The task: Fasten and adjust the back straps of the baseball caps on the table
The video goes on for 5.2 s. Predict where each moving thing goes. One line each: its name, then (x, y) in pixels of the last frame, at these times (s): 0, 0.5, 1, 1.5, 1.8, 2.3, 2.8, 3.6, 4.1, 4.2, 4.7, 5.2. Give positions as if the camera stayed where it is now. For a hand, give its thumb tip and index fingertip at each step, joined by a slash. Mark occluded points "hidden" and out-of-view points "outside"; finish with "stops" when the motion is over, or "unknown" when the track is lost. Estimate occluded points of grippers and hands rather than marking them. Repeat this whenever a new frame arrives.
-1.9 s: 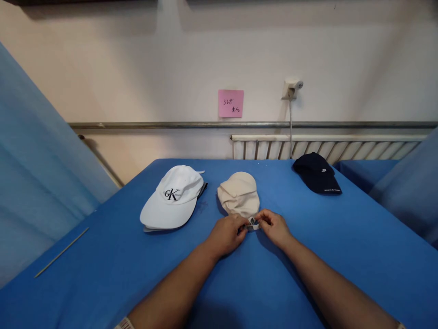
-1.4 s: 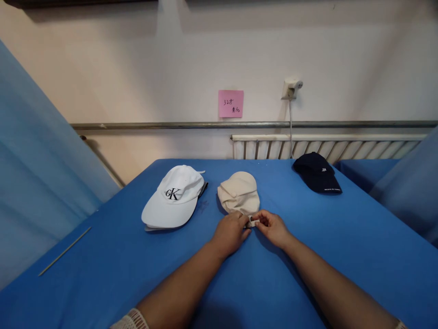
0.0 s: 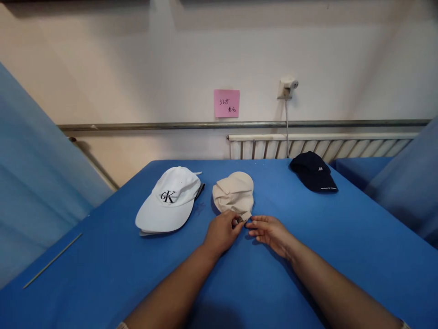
left hand: (241, 223)/(240, 224) (247, 228)/(247, 224) (247, 226)/(246, 222) (246, 222)/(247, 225) (248, 221)/(247, 224) (248, 220)/(245, 223) (244, 218)/(245, 217) (244, 224)/(246, 224) (249, 220)/(246, 225) (249, 220)/(245, 225) (248, 220)/(244, 227) (242, 220)/(243, 217)

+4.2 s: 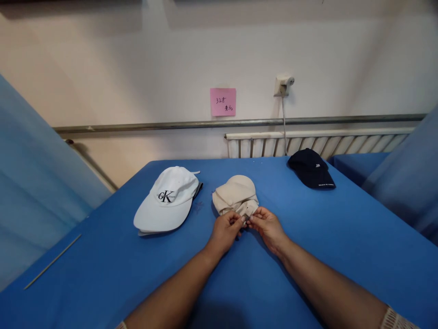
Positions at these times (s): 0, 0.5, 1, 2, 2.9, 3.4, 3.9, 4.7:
right hand: (248, 217)/(253, 216) (246, 220)/(244, 213) (245, 220)/(244, 214) (241, 226)/(248, 226) (241, 227)/(247, 229) (240, 231)/(245, 232) (240, 227)/(248, 231) (241, 226)/(246, 230)

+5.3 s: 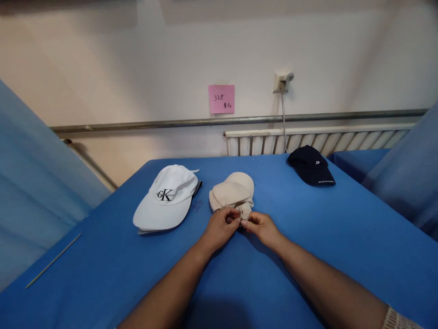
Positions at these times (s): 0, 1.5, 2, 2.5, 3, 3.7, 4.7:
left hand: (240, 220)/(241, 215) (241, 217)/(240, 215) (243, 219)/(244, 214) (247, 223)/(246, 212) (241, 221)/(244, 214) (234, 223)/(236, 223) (244, 221)/(245, 213)
right hand: (241, 222)/(245, 227) (241, 220)/(245, 224) (242, 220)/(248, 222) (246, 214)/(249, 220) (254, 210)/(253, 208) (254, 209)/(257, 207) (246, 217)/(250, 218)

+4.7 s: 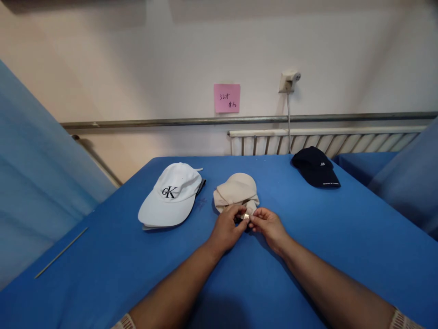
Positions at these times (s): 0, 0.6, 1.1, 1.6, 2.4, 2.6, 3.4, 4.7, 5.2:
left hand: (247, 220)/(248, 212) (249, 220)/(251, 216) (246, 216)/(246, 220) (243, 212)/(240, 216) (244, 220)/(245, 215) (242, 213)/(241, 214) (247, 218)/(249, 222) (238, 220)/(242, 220) (238, 221)/(243, 220)
right hand: (249, 216)/(253, 217) (254, 212)/(255, 211) (255, 211)/(254, 211) (251, 220)/(244, 212) (250, 214)/(252, 217) (248, 224)/(249, 213) (249, 217)/(250, 223) stops

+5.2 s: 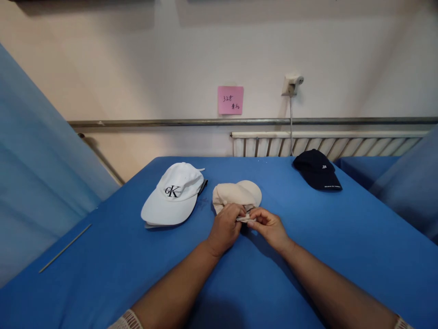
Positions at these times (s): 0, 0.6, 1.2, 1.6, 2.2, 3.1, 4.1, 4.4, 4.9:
left hand: (239, 221)/(245, 219) (244, 218)/(243, 216) (247, 220)/(242, 222) (240, 222)/(242, 221) (240, 222)/(242, 224) (241, 225)/(238, 225) (246, 219)/(240, 222) (245, 212)/(242, 214) (248, 222)/(246, 218)
right hand: (248, 222)/(251, 222) (252, 220)/(250, 221) (252, 221)/(249, 222) (251, 222)/(246, 223) (250, 225)/(242, 227) (250, 224)/(243, 225) (251, 222)/(246, 223) (255, 217)/(251, 217) (255, 218)/(250, 218)

